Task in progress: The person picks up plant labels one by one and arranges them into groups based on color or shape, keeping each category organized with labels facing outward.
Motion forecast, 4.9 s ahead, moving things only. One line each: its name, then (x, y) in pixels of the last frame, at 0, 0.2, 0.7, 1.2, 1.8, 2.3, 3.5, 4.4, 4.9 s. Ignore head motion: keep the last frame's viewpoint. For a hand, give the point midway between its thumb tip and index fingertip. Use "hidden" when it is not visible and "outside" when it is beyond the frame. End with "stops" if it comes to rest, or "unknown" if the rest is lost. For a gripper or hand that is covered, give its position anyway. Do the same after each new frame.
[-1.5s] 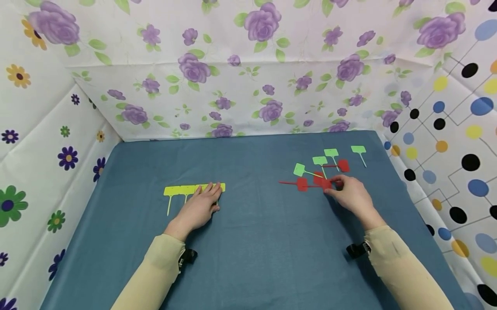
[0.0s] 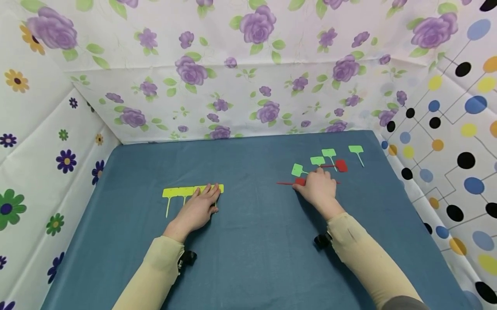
red plastic plant label: (300, 183) (299, 182) (297, 181) (295, 180) (291, 181) (280, 180) (246, 184) (233, 186) (231, 187)
right hand: (297, 189) (296, 188) (294, 185) (292, 183) (288, 182) (278, 181) (247, 181) (235, 182) (231, 182)

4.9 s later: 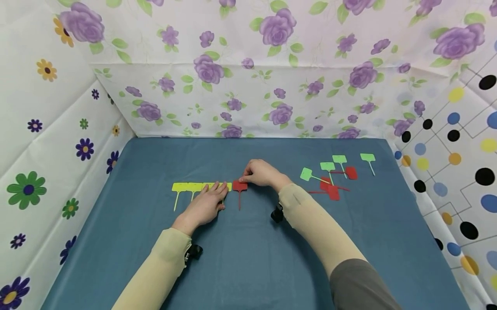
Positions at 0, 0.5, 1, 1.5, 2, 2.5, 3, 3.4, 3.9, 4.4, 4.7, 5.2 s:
right hand: (240, 181) (239, 182) (240, 182) (240, 181) (239, 182) (239, 182) (239, 182) (238, 182) (236, 177) (242, 170) (251, 172) (268, 176)

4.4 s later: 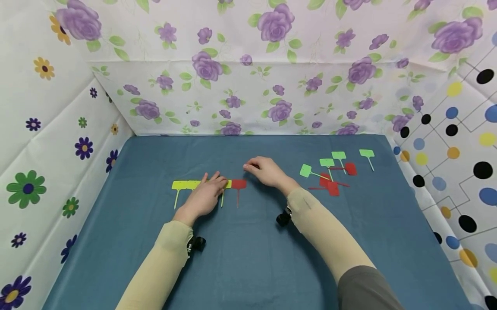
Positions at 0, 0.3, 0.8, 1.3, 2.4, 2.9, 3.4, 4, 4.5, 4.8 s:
left hand: (224, 185) (226, 185) (237, 188) (241, 191) (240, 192) unknown
right hand: (241, 168) (250, 169) (267, 173) (277, 176) (323, 179) (345, 176) (351, 168) (345, 166) stops

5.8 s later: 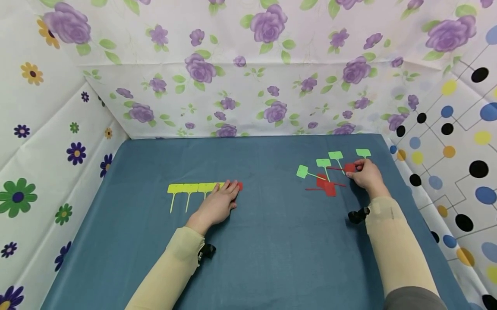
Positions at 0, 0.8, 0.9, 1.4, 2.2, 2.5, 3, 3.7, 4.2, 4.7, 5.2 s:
red plastic plant label: (350, 169) (352, 169) (354, 168) (352, 171) (344, 164) (331, 165) (312, 164) (283, 172) (267, 180) (256, 186) (252, 187)
right hand: (345, 168) (344, 173) (345, 174) (346, 171) (342, 164) (331, 164) (311, 162) (282, 169) (267, 178) (255, 181) (251, 182)

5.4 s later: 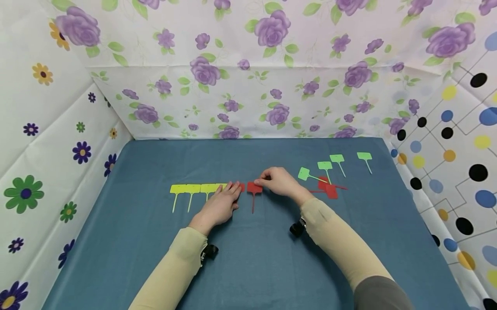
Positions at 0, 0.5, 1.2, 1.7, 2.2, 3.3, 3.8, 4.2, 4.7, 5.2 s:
right hand: (253, 183) (252, 183) (252, 182) (252, 182) (252, 181) (255, 179) (264, 171) (283, 170) (302, 168) (329, 183)

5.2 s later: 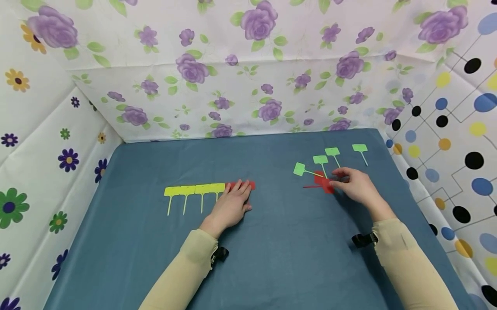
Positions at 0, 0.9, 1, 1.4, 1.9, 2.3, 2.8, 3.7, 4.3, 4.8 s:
red plastic plant label: (327, 186) (328, 185) (328, 185) (327, 185) (329, 185) (329, 188) (330, 186) (325, 176) (309, 176) (295, 175)
right hand: (325, 178) (323, 184) (323, 184) (323, 184) (326, 185) (326, 189) (325, 187) (325, 175) (309, 176) (295, 172)

